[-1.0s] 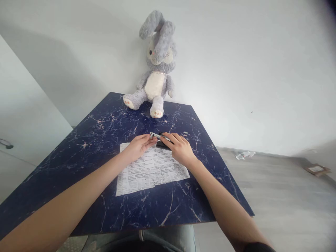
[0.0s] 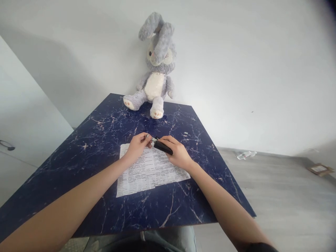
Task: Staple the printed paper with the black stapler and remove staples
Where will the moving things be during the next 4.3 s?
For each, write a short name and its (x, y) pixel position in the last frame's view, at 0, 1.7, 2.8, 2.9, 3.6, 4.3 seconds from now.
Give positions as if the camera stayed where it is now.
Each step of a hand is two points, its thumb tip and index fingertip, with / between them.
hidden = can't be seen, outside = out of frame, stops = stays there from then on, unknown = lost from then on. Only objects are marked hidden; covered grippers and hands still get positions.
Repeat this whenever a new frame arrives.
black stapler: (163, 146) (180, 150) (134, 149) (134, 149) (165, 158) (163, 152)
printed paper: (151, 169) (170, 163) (151, 165) stops
left hand: (153, 136)/(152, 141) (145, 136)/(148, 137) unknown
right hand: (170, 151)/(158, 141) (184, 156)/(176, 149) (130, 139)/(128, 128) (132, 139)/(130, 128) (167, 155)/(168, 151) (174, 158)/(166, 152)

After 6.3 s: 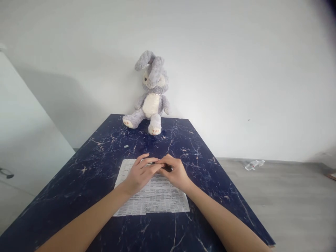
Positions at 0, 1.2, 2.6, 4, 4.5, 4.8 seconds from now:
black stapler: (165, 167) (162, 168) (159, 166) (154, 171) (179, 172) (186, 174)
printed paper: (152, 188) (152, 188) (152, 188) (152, 188) (176, 186) (179, 186)
left hand: (157, 171)/(161, 167) (127, 152)/(129, 152) (150, 163)/(150, 162) (147, 162)/(149, 157) (129, 143)/(133, 146) (127, 141)/(130, 144)
right hand: (156, 168)/(156, 166) (171, 154)/(170, 152) (161, 171)/(156, 159) (156, 177)/(150, 165) (180, 176)/(175, 164) (185, 160)/(182, 151)

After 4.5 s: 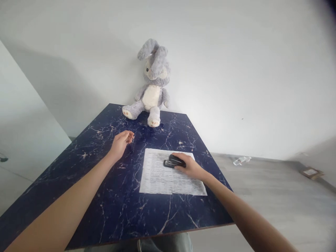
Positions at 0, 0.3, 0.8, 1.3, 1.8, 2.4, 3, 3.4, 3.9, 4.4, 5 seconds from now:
black stapler: (175, 162) (181, 164) (125, 166) (163, 164) (165, 161) (187, 151) (186, 150) (185, 150) (185, 153) (181, 152) (176, 156)
printed paper: (171, 173) (174, 174) (115, 185) (155, 173) (157, 175) (151, 169) stops
left hand: (130, 132)/(133, 135) (128, 130)/(130, 133) (55, 128)/(60, 139) (119, 129)/(115, 137) (152, 153)/(154, 154) (145, 148)/(148, 150) (162, 165)/(164, 154) (159, 161)/(162, 159) (159, 169)/(171, 164) (165, 171)/(174, 164) (167, 174)/(176, 165)
right hand: (176, 164)/(172, 153) (182, 151)/(179, 143) (122, 154)/(121, 142) (160, 152)/(158, 143) (169, 163)/(165, 157) (188, 154)/(185, 150) (188, 152)/(184, 149) (186, 153)/(181, 149) (184, 156)/(180, 152) (175, 149)/(175, 153) (174, 147)/(173, 152)

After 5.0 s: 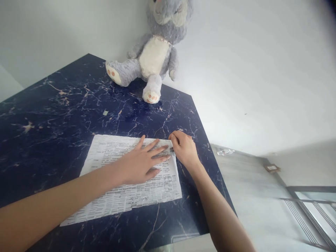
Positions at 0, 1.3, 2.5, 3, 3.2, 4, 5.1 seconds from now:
black stapler: (174, 148) (187, 146) (154, 145) (156, 152) (156, 152) (154, 138) (154, 149)
left hand: (159, 170)/(172, 159) (160, 171)/(168, 162) (140, 122)/(146, 127) (139, 120)/(147, 129) (138, 120)/(146, 128) (137, 119)/(148, 126) (156, 164)/(147, 165)
right hand: (174, 135)/(170, 142) (165, 137)/(166, 140) (156, 153)/(158, 147) (172, 164)/(159, 154) (171, 163)/(159, 153) (172, 145)/(157, 137) (158, 164)/(153, 160)

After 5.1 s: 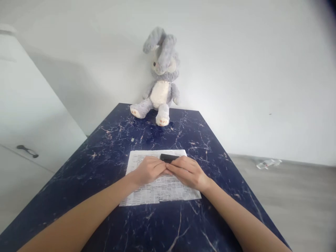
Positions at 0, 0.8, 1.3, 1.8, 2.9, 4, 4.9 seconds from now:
black stapler: (169, 160) (171, 160) (171, 160) (169, 160) (173, 156) (175, 157) (199, 164)
printed paper: (159, 178) (159, 178) (159, 178) (159, 178) (159, 178) (159, 178) (191, 177)
small strip of staples: (132, 139) (142, 138) (148, 138) (149, 139) hidden hidden hidden
left hand: (171, 171)/(165, 173) (133, 140)/(134, 140) (148, 139)/(148, 139) (150, 140)/(150, 140) (160, 158)/(163, 155) (155, 157)/(158, 156) (153, 143)/(152, 144)
right hand: (173, 172)/(167, 166) (201, 144)/(201, 145) (194, 142)/(192, 142) (171, 164)/(168, 156) (175, 161)/(175, 154) (177, 160)/(176, 154) (203, 156)/(199, 155)

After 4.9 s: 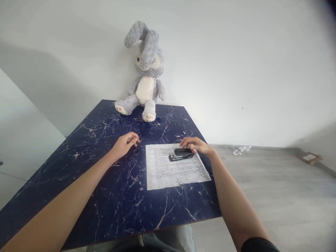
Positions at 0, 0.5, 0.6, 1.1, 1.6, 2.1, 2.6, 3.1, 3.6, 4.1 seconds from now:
black stapler: (182, 154) (181, 154) (181, 154) (164, 159) (123, 168) (137, 165) (121, 166) (151, 160) (151, 160) (160, 151)
printed paper: (175, 166) (175, 165) (175, 165) (156, 173) (114, 190) (126, 183) (114, 185) (144, 173) stops
left hand: (138, 139)/(138, 140) (123, 129)/(123, 132) (121, 129)/(122, 131) (107, 127)/(105, 129) (88, 126)/(87, 128) (107, 129)/(105, 131) (87, 127)/(85, 130) (126, 133)/(124, 135) (143, 147)/(142, 151) (145, 148)/(146, 151)
right hand: (185, 146)/(182, 146) (177, 142)/(177, 134) (177, 142)/(177, 134) (164, 143)/(160, 135) (124, 148)/(120, 140) (143, 145)/(141, 136) (125, 145)/(125, 137) (155, 145)/(155, 136) (159, 143)/(157, 137) (162, 154)/(162, 151)

